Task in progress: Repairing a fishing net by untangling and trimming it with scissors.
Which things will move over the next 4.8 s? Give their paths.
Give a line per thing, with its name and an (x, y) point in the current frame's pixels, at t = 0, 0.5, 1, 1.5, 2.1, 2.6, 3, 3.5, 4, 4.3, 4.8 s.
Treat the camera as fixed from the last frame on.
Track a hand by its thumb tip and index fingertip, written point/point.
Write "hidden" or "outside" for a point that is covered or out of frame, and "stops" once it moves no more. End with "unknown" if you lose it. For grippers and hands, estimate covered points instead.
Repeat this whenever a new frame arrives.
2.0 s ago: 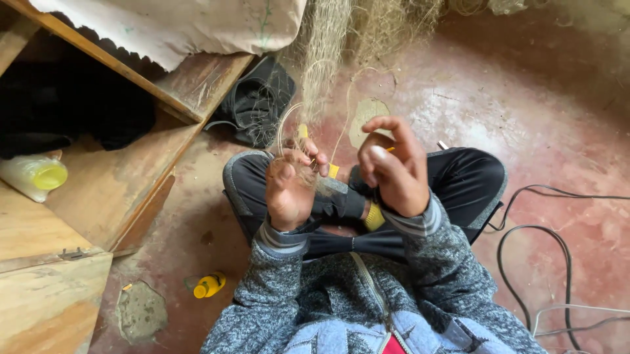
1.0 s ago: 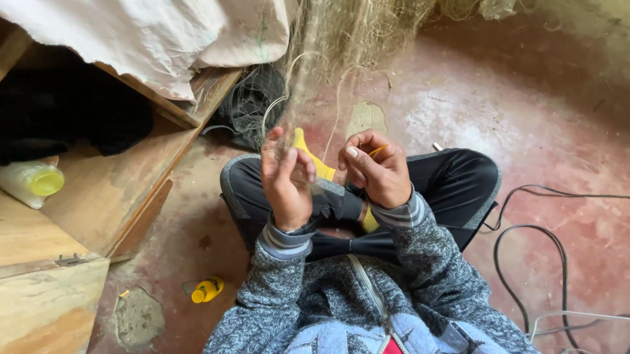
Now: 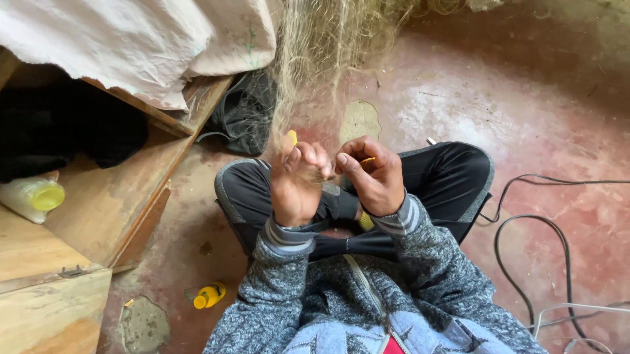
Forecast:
pale fishing net: (305, 61) (301, 52) (301, 42) (313, 43) (305, 43) (308, 51) (304, 56) (301, 56) (307, 52) stops
yellow netting needle: (367, 160) (357, 157) (358, 137) (340, 88) (332, 70) (372, 46) (397, 41) (403, 45) (350, 94) (322, 120) (329, 127)
left hand: (298, 151)/(305, 162) (293, 141)/(303, 143) (295, 133)/(303, 148) (313, 137)/(317, 136) (315, 144)/(322, 139) (303, 139)/(311, 142) (298, 138)/(307, 140) (297, 139)/(304, 141) (305, 146)/(313, 149) (301, 150)/(310, 155) (302, 158)/(310, 163)
right hand: (338, 154)/(338, 160) (330, 152)/(330, 158) (330, 135)/(330, 140) (345, 66)/(322, 69) (334, 50)/(316, 57) (381, 24)/(356, 29) (403, 18)/(383, 24) (406, 23)/(390, 23) (338, 109)/(315, 107) (328, 116)/(316, 117) (323, 132)/(317, 121)

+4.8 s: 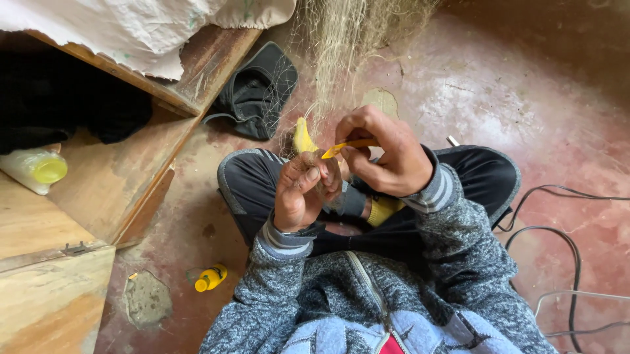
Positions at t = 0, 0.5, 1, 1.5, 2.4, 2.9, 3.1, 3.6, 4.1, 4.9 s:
pale fishing net: (333, 54) (335, 56) (343, 59) (348, 57) (338, 58) (333, 62) (330, 64) (326, 69) stops
yellow netting needle: (350, 145) (348, 154) (300, 293) (359, 184) (387, 173) hidden hidden hidden hidden hidden
left hand: (316, 171)/(324, 176) (323, 170)/(329, 173) (331, 169)/(337, 170) (334, 166)/(342, 171) (327, 172)/(333, 175) (323, 172)/(329, 175) (321, 172)/(327, 175) (316, 178)/(320, 179) (310, 175)/(321, 152) (318, 165)/(323, 162)
right hand: (344, 149)/(338, 137) (357, 154)/(346, 150) (323, 295)/(291, 294) (367, 191)/(354, 168) (392, 184)/(382, 178) (344, 175)/(336, 162) (335, 184)/(324, 175) (325, 184)/(319, 178) (343, 166)/(338, 163) (343, 174)/(338, 173)

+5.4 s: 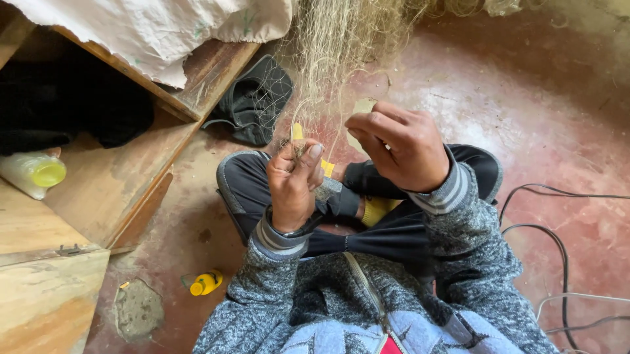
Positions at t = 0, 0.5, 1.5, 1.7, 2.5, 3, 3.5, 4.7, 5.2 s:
pale fishing net: (321, 59) (322, 58) (335, 57) (337, 57) (337, 52) (333, 50) (328, 52) (330, 55) (328, 59)
yellow netting needle: hidden hidden (337, 256) (304, 251) (392, 151) (377, 128) (336, 132) (352, 129) (399, 134)
left hand: (315, 147)/(321, 146) (319, 152)/(324, 153) (324, 161)/(330, 168) (307, 158)/(329, 176) (324, 151)/(330, 163) (319, 143)/(328, 155) (314, 143)/(323, 157) (321, 146)/(330, 160) (315, 149)/(323, 162)
right hand: (355, 123)/(347, 129) (351, 107)/(340, 110) (303, 265)/(299, 260) (275, 268)/(278, 267) (382, 150)/(387, 113) (382, 135)/(371, 121) (341, 129)/(334, 124) (363, 131)/(354, 125) (377, 130)/(373, 127)

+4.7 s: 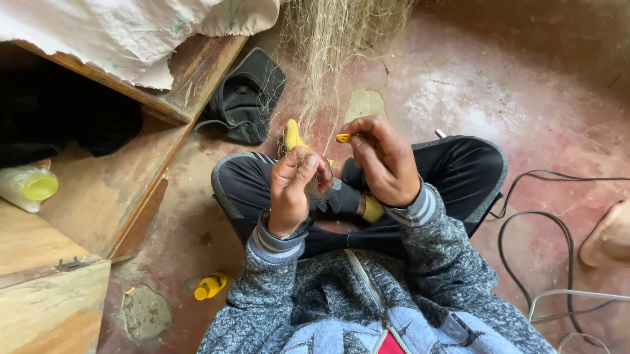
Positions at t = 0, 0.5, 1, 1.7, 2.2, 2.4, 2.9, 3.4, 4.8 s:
pale fishing net: (317, 59) (316, 62) (314, 65) (304, 61) (300, 64) (308, 60) (307, 61) (312, 58) (310, 64)
yellow netting needle: (345, 138) (395, 145) (388, 113) (363, 124) (353, 147) (323, 144) (321, 135) (324, 137) (334, 159)
left hand: (313, 157)/(323, 171) (307, 160)/(317, 173) (308, 166)/(311, 183) (289, 171)/(298, 180) (296, 168)/(301, 183) (300, 171)/(307, 187) stops
right hand: (357, 139)/(347, 133) (371, 141)/(366, 138) (373, 93)/(372, 102) (348, 125)/(339, 109) (357, 148)/(348, 138) (331, 148)/(321, 143) (332, 138)/(324, 132) (332, 142)/(326, 136) (344, 160)/(334, 158)

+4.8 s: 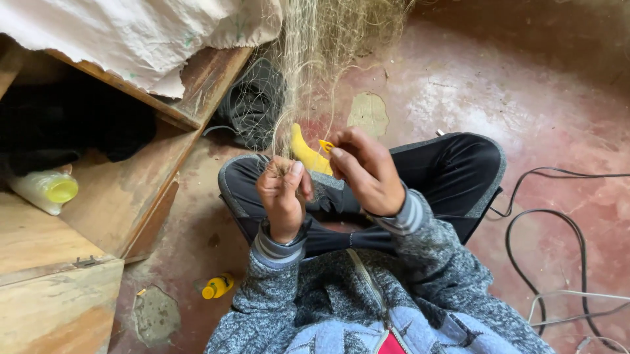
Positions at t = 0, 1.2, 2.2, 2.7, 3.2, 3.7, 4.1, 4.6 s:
pale fishing net: (303, 61) (306, 56) (312, 58) (308, 58) (323, 62) (317, 62) (314, 64) (301, 71)
yellow netting needle: (328, 148) (311, 184) (348, 149) (341, 151) (303, 203) (311, 209) (325, 213) (354, 193)
left hand: (297, 163)/(303, 177) (294, 167)/(300, 180) (303, 171)/(314, 179) (297, 165)/(307, 176) (316, 169)/(325, 173) (314, 165)/(322, 174) (304, 171)/(311, 178) (294, 175)/(302, 184)
right hand: (337, 148)/(327, 147) (303, 206)/(300, 223) (345, 149)/(337, 139) (348, 152)/(340, 146) (307, 205)/(305, 199) (318, 210)/(314, 210) (334, 215)/(330, 215) (353, 193)/(350, 193)

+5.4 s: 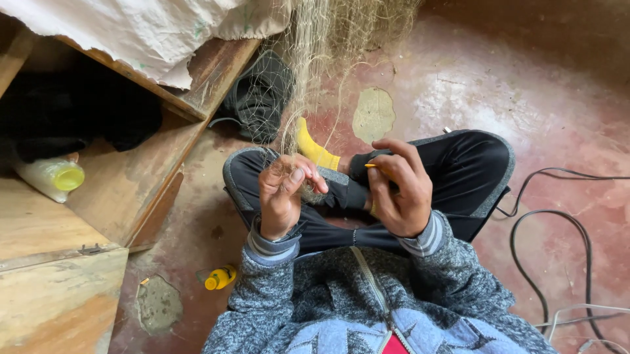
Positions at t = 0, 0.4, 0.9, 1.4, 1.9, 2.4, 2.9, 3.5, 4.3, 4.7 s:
pale fishing net: (310, 59) (302, 56) (303, 41) (302, 44) (309, 46) (310, 48) (306, 49) (310, 51) (316, 47) (314, 46)
yellow netting needle: (372, 166) (359, 147) (323, 125) (333, 98) (338, 121) (334, 115) (335, 119) (330, 116) (341, 138) (412, 175)
left hand: (299, 171)/(307, 178) (293, 167)/(302, 174) (291, 139)/(301, 145) (290, 127)/(300, 131) (295, 131)/(306, 133) (296, 137)/(308, 139) (291, 141)/(303, 144) (294, 149)/(306, 152) (301, 156)/(313, 157) (298, 157)/(310, 159)
right hand: (377, 169)/(372, 165) (372, 148)/(361, 145) (326, 125)/(317, 115) (336, 102)/(330, 91) (341, 124)/(336, 116) (337, 116)/(334, 110) (340, 119)/(337, 111) (334, 119)/(328, 106) (336, 135)/(327, 127) (408, 185)/(402, 172)

